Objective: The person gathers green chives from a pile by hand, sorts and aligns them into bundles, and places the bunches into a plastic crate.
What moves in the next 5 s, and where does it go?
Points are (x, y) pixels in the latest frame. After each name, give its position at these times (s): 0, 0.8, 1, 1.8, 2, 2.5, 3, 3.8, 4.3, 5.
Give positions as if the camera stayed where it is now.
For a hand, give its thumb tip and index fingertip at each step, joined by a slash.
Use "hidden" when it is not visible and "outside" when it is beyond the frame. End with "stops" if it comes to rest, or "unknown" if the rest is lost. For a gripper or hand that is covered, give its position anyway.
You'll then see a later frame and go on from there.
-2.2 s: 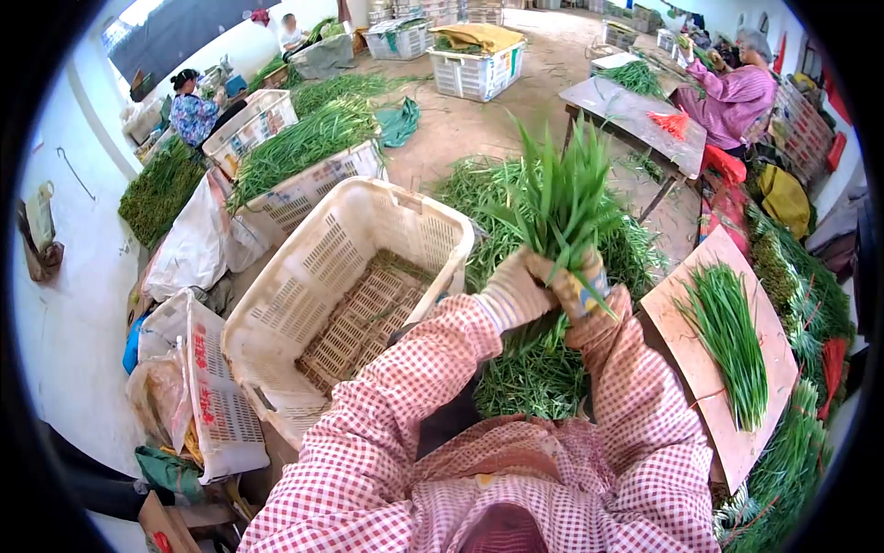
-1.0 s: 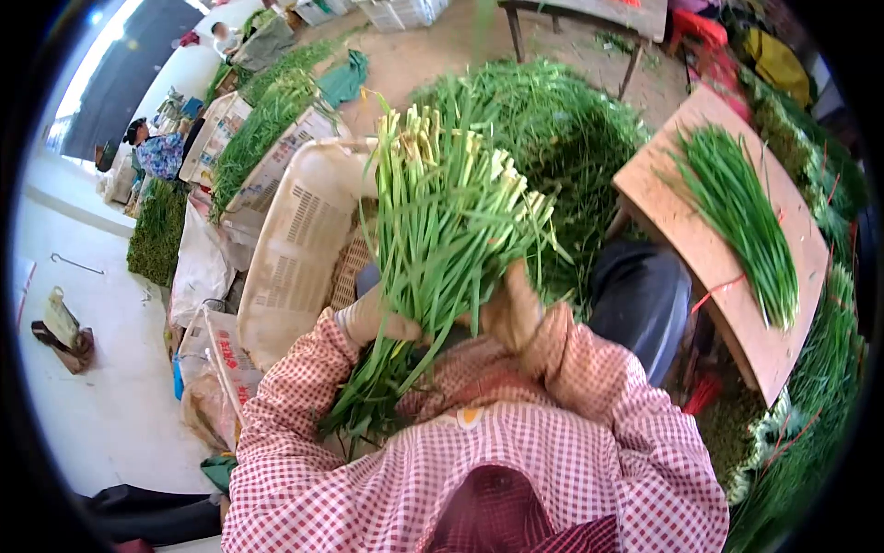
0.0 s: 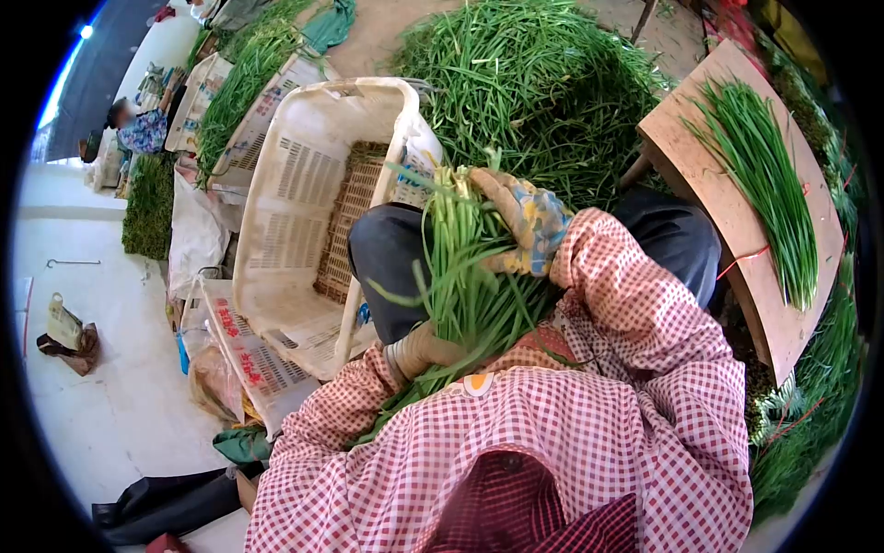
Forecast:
bunch of green chives: (470, 276) (469, 264) (464, 260) (494, 270) (509, 271) (505, 271) (498, 268) (492, 264) (462, 275) (449, 272)
left hand: (472, 364)/(498, 318) (477, 349)/(485, 306) (490, 338)/(488, 293) (493, 347)/(492, 307) (492, 357)/(479, 299) (494, 354)/(486, 298) (503, 344)/(496, 295) (482, 346)/(493, 311) (456, 361)/(464, 329) (432, 361)/(449, 330)
right hand: (485, 259)/(479, 169) (557, 110)/(543, 97) (480, 240)/(487, 218) (555, 117)/(555, 107) (502, 151)/(499, 138) (522, 142)/(517, 136) (511, 232)/(508, 184) (515, 141)/(512, 145) (568, 76)/(560, 83) (550, 197)/(544, 197)

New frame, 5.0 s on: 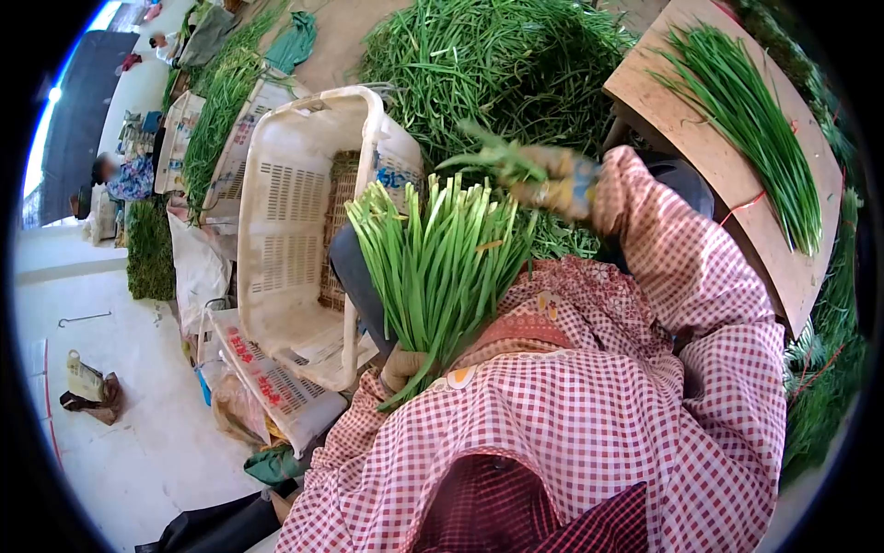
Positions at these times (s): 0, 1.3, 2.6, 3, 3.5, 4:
bunch of green chives: (435, 270) (427, 269) (442, 265) (459, 269) (457, 271) (459, 260)
left hand: (431, 361)/(445, 327) (451, 353)/(454, 318) (442, 353)/(450, 316) (452, 361)/(460, 321) (450, 361)/(463, 319) (454, 347)/(468, 298)
right hand: (517, 180)/(512, 181) (502, 216)/(490, 208) (521, 236)/(510, 240) (492, 140)/(498, 114) (471, 161)/(470, 154) (447, 225)/(459, 182)

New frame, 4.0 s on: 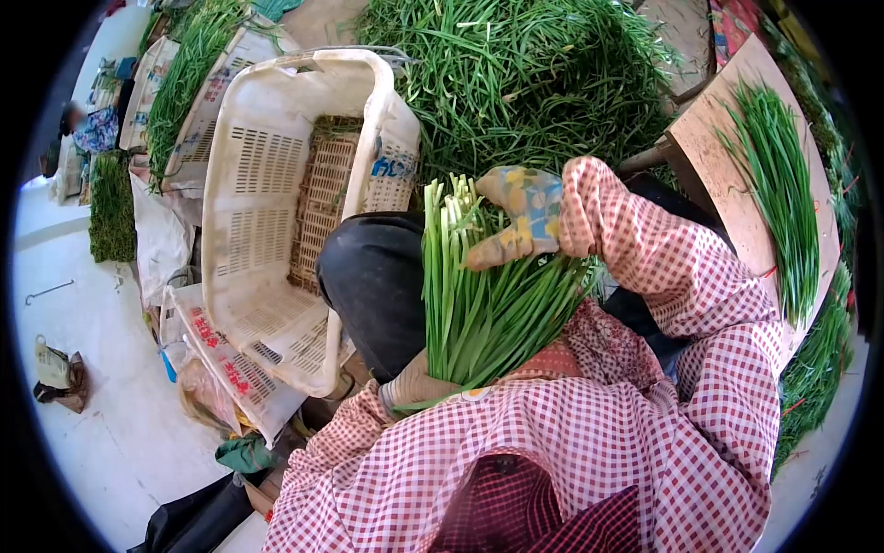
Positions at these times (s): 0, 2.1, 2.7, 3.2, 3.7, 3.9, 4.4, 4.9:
bunch of green chives: (483, 297) (477, 298) (531, 305) (542, 326) (500, 313) (484, 302) (493, 306) (502, 302)
left hand: (471, 391)/(482, 330) (462, 402)/(474, 338) (480, 368)/(477, 317) (493, 406)/(522, 320) (502, 389)/(504, 323) (494, 377)/(485, 317) (502, 378)/(485, 305) (483, 363)/(478, 305)
right hand: (483, 266)/(491, 202) (569, 64)/(566, 47) (581, 151)/(507, 161) (581, 164)/(514, 171) (549, 284)/(556, 256) (561, 324)/(573, 309) (546, 274)/(545, 235) (644, 147)/(635, 119)

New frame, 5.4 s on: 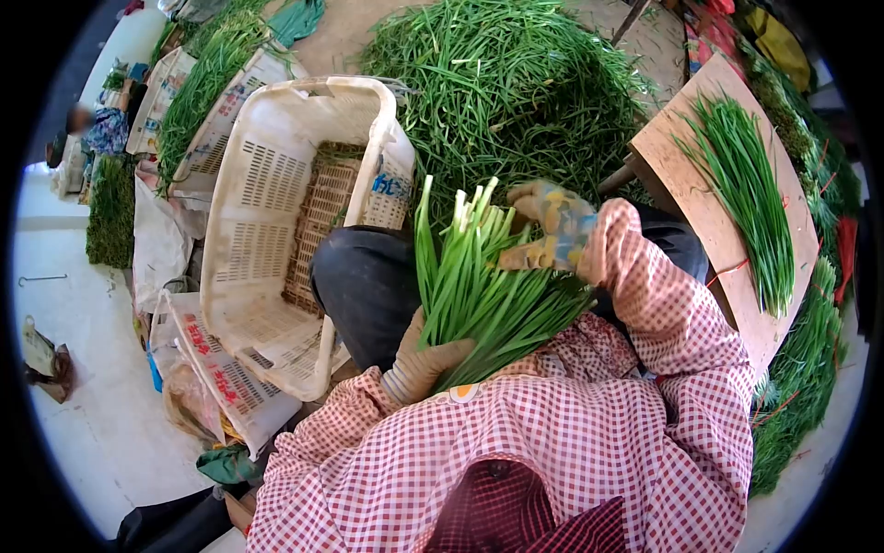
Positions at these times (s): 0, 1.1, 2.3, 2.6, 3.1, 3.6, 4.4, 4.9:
bunch of green chives: (481, 290) (497, 288) (495, 286) (507, 287) (501, 282) (504, 281) (507, 282) (472, 302)
left hand: (473, 344)/(467, 294) (449, 308)/(473, 307) (454, 305)/(469, 294) (467, 305)/(481, 295) (465, 309)/(474, 295) (469, 313)/(477, 300) (487, 349)/(467, 290) (432, 322)/(465, 301)
right hand: (508, 248)/(507, 215) (495, 114)/(494, 114) (557, 47)/(553, 44) (470, 195)/(470, 179) (506, 119)/(506, 117) (489, 153)/(491, 152) (542, 103)/(544, 103) (578, 191)/(570, 189)

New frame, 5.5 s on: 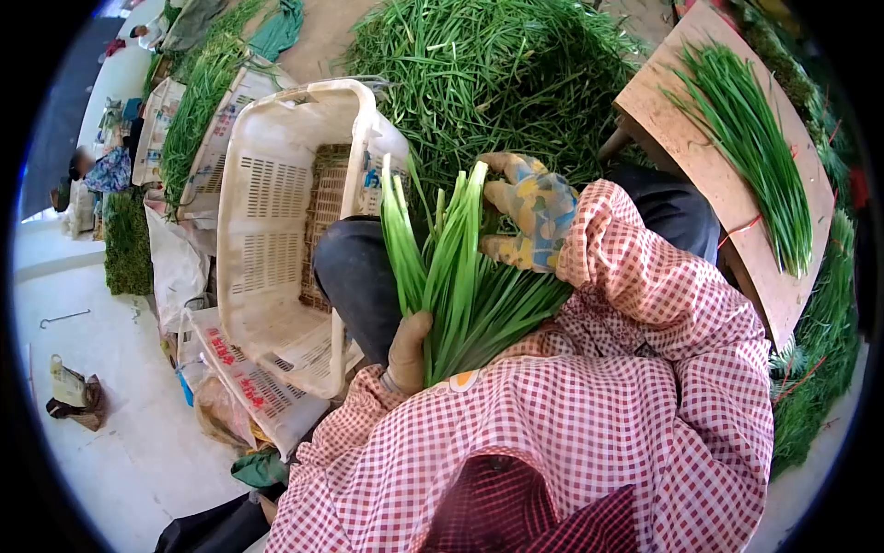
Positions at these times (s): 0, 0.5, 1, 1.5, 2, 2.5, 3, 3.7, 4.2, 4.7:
bunch of green chives: (463, 283) (461, 267) (462, 267) (450, 272) (454, 274) (453, 278) (455, 273) (442, 280) (436, 282) (428, 282)
left hand: (425, 314)/(460, 278) (462, 339)/(438, 271) (458, 333)/(446, 276) (463, 331)/(438, 276) (467, 339)/(440, 281) (423, 302)/(438, 276) (430, 297)/(452, 266) (419, 297)/(437, 272) (413, 300)/(426, 276) (419, 304)/(420, 275)
right hand: (482, 237)/(483, 185) (554, 221)/(524, 206) (573, 295)/(568, 282) (457, 225)/(458, 216) (490, 213)/(459, 197) (456, 267)/(459, 258) (489, 238)/(488, 244) (492, 252)/(490, 244) (500, 259)/(500, 248) (472, 252)/(482, 235)

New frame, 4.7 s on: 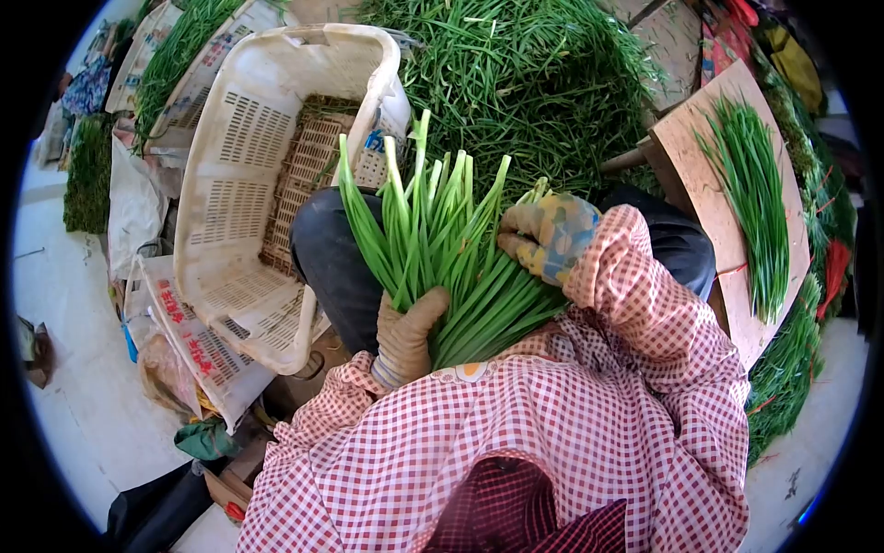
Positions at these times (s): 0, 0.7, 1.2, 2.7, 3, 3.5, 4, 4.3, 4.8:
bunch of green chives: (449, 270) (466, 259) (465, 266) (491, 251) (494, 244) (500, 260) (470, 273) (462, 271) (486, 280)
left hand: (440, 294)/(436, 260) (453, 293)/(441, 254) (462, 295)/(474, 255) (443, 278)/(475, 254) (447, 285)/(474, 257) (471, 327)/(474, 262) (447, 346)/(459, 292) (436, 352)/(457, 291) (461, 369)/(448, 282)
right hand: (501, 245)/(508, 228) (512, 143)/(520, 149) (501, 237)/(490, 229) (488, 146)/(465, 155) (531, 74)/(516, 79) (547, 191)/(542, 192) (598, 130)/(611, 124) (586, 273)/(551, 215) (568, 288)/(525, 147)

